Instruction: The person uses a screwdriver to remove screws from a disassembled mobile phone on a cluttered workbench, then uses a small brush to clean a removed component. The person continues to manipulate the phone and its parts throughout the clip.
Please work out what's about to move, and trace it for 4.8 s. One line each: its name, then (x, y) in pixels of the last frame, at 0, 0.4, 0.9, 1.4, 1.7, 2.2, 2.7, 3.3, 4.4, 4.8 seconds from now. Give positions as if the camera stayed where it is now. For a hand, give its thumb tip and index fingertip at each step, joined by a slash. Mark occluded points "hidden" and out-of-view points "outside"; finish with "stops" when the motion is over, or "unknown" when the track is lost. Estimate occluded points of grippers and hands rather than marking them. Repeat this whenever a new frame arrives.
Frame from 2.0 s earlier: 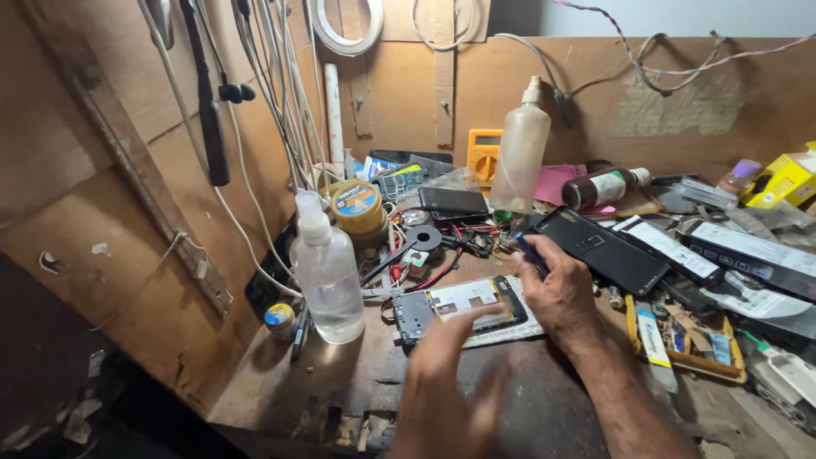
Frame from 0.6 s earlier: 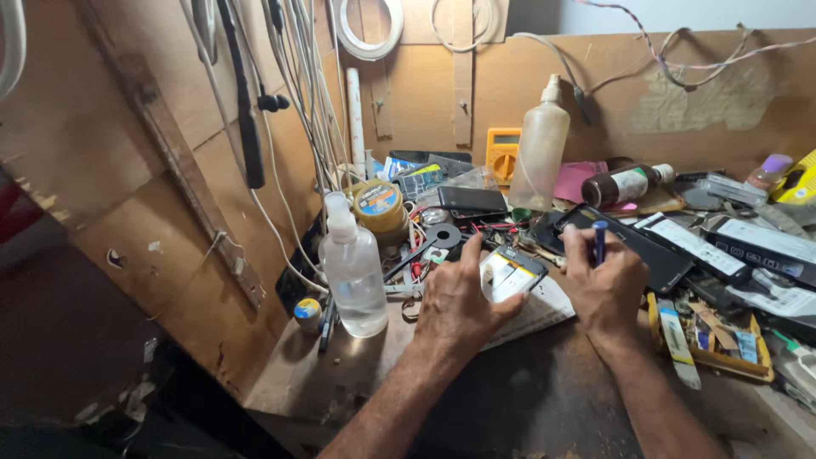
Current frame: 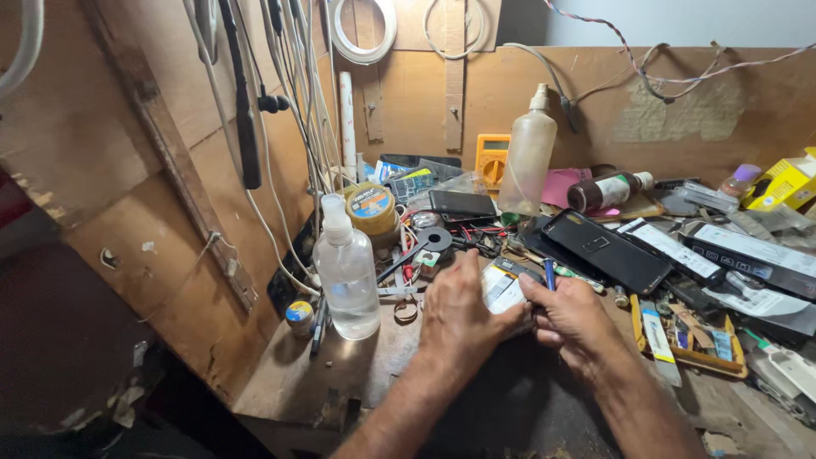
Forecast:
opened phone with exposed battery: (497, 297) (490, 319) (489, 329) (483, 321) (485, 325) stops
small blue screwdriver: (551, 277) (551, 277) (606, 271) (571, 285) (571, 285) (587, 258) (533, 253) (507, 260) (496, 263) (494, 260)
left hand: (520, 308)/(479, 270) (499, 284)/(502, 277) (494, 296)/(501, 281) (481, 287)/(485, 268) (485, 290)/(491, 268) stops
right hand: (525, 279)/(522, 288) (524, 277)/(525, 289) (600, 240)/(575, 259) (550, 282)/(564, 284) (552, 283)/(564, 286) (574, 228)/(559, 248) (516, 258)/(522, 256) (499, 271)/(501, 263) (493, 275)/(498, 268) (492, 272)/(498, 265)

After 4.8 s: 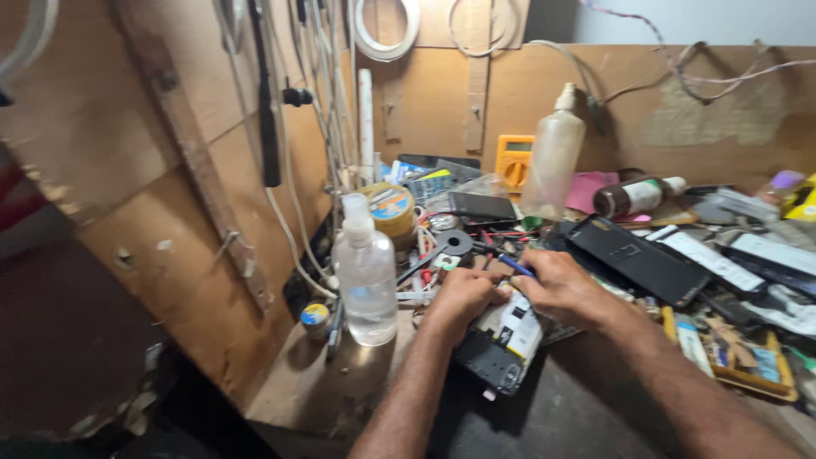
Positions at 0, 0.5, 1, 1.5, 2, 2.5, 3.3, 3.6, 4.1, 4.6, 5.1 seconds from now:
small blue screwdriver: (518, 266) (511, 267) (507, 270) (510, 272) (502, 270) (534, 257) (552, 242) (546, 249) (543, 249) (537, 242) (535, 245)
right hand: (515, 279)/(521, 272) (512, 283)/(516, 276) (510, 281)/(517, 275) (513, 285)/(520, 276) (519, 287)/(524, 275) (521, 266)/(521, 254) (541, 242)/(569, 210) (536, 246)/(561, 212) (533, 251)/(557, 213) (521, 253)/(543, 204) (528, 233)/(537, 201)

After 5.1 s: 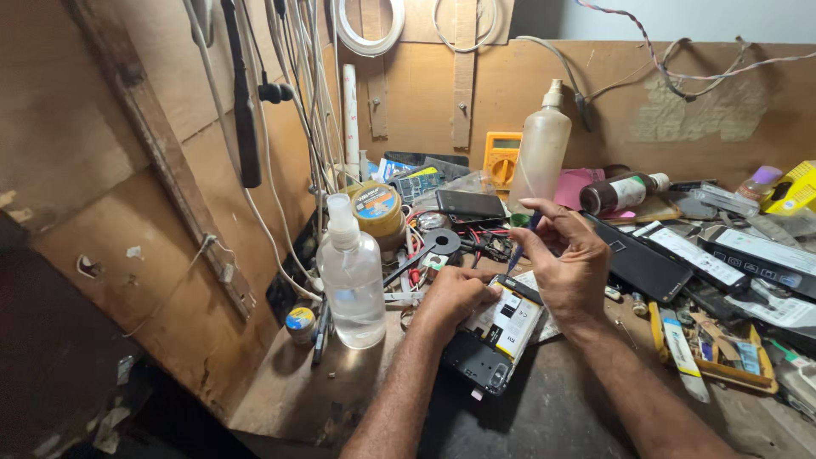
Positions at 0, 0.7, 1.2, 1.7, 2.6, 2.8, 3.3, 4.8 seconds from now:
small blue screwdriver: (523, 241) (532, 236) (525, 260) (520, 267) (516, 266) (512, 266) (505, 269) (577, 278)
right hand: (515, 229)/(523, 196) (524, 239)/(541, 191) (512, 278)/(516, 272) (511, 281)/(516, 273) (508, 281)/(510, 273) (509, 282)/(510, 274) (507, 281)/(515, 272) (563, 283)/(572, 277)

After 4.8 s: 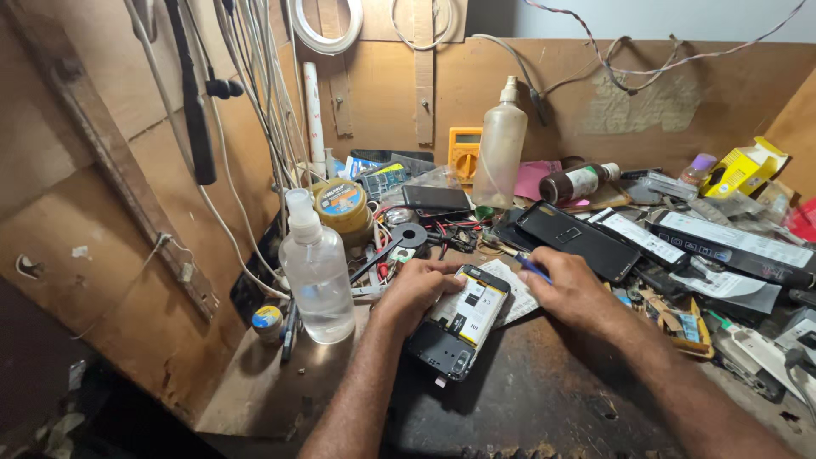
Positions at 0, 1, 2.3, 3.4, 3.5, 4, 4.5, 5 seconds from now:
small blue screwdriver: (535, 269) (557, 263) (493, 275) (468, 284) stops
left hand: (463, 285)/(470, 274) (453, 280)/(453, 264) (453, 275)/(457, 260) stops
right hand: (522, 274)/(531, 269) (544, 251)/(554, 262) (491, 280)/(486, 270) (471, 291)/(473, 280) (469, 292)/(471, 279) (471, 296)/(472, 281) (471, 294)/(470, 278) (480, 289)/(478, 281)

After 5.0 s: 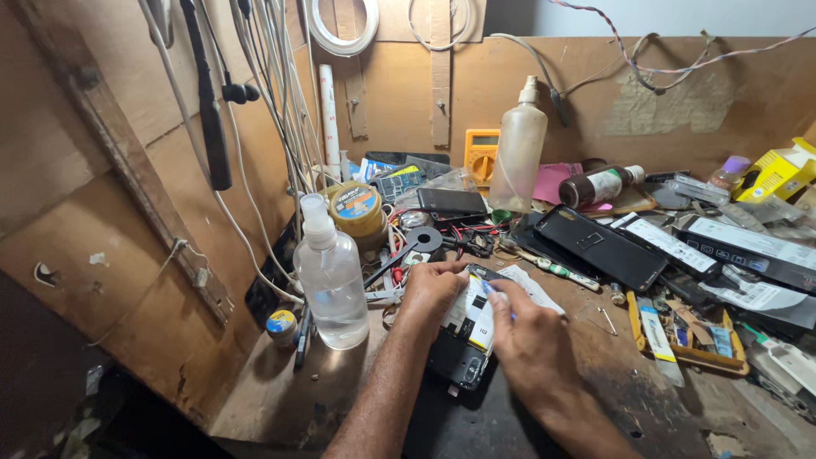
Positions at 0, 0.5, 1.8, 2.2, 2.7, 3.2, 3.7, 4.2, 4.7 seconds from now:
small blue screwdriver: (488, 289) (562, 246) (518, 240) stops
left hand: (467, 275)/(472, 268) (474, 284)/(474, 263) (471, 291)/(471, 273) stops
right hand: (495, 295)/(494, 286) (553, 251)/(551, 241) (500, 253)/(526, 205) (506, 257)/(525, 207) (501, 260)/(533, 206) (498, 260)/(533, 206) (503, 247)/(524, 206) (515, 235)/(527, 197) (516, 236)/(531, 195)

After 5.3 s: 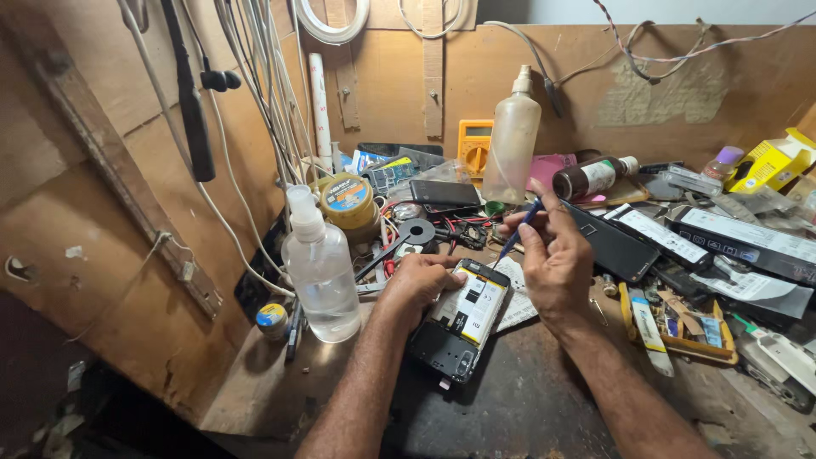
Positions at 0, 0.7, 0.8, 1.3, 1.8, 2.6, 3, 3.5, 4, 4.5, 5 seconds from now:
opened phone with exposed battery: (460, 319) (461, 318) (461, 318) (456, 317) (445, 277) (438, 287) (440, 288) (436, 307) (444, 316) (457, 311) (462, 310)
small blue screwdriver: (519, 229) (520, 228) (514, 226) (550, 232) (555, 237) (554, 241) (555, 241) (557, 239) (560, 235) (581, 240) (516, 270)
left hand: (465, 278)/(467, 265) (464, 279)/(464, 265) (466, 278)/(468, 265) (460, 277)/(461, 269) (447, 231)/(461, 210) (488, 267)/(495, 264) (474, 263)/(495, 246) (449, 260)/(452, 247) (447, 275)/(446, 256) (452, 270)/(455, 259) (460, 266)/(456, 247)
right hand: (518, 225)/(529, 184) (513, 228)/(529, 185) (501, 232)/(522, 187) (544, 236)/(579, 193) (554, 236)/(584, 203) (551, 241)/(585, 207) (552, 240)/(585, 207) (551, 238)/(589, 207) (548, 238)/(580, 204) (570, 232)/(571, 232) (511, 272)/(511, 261)

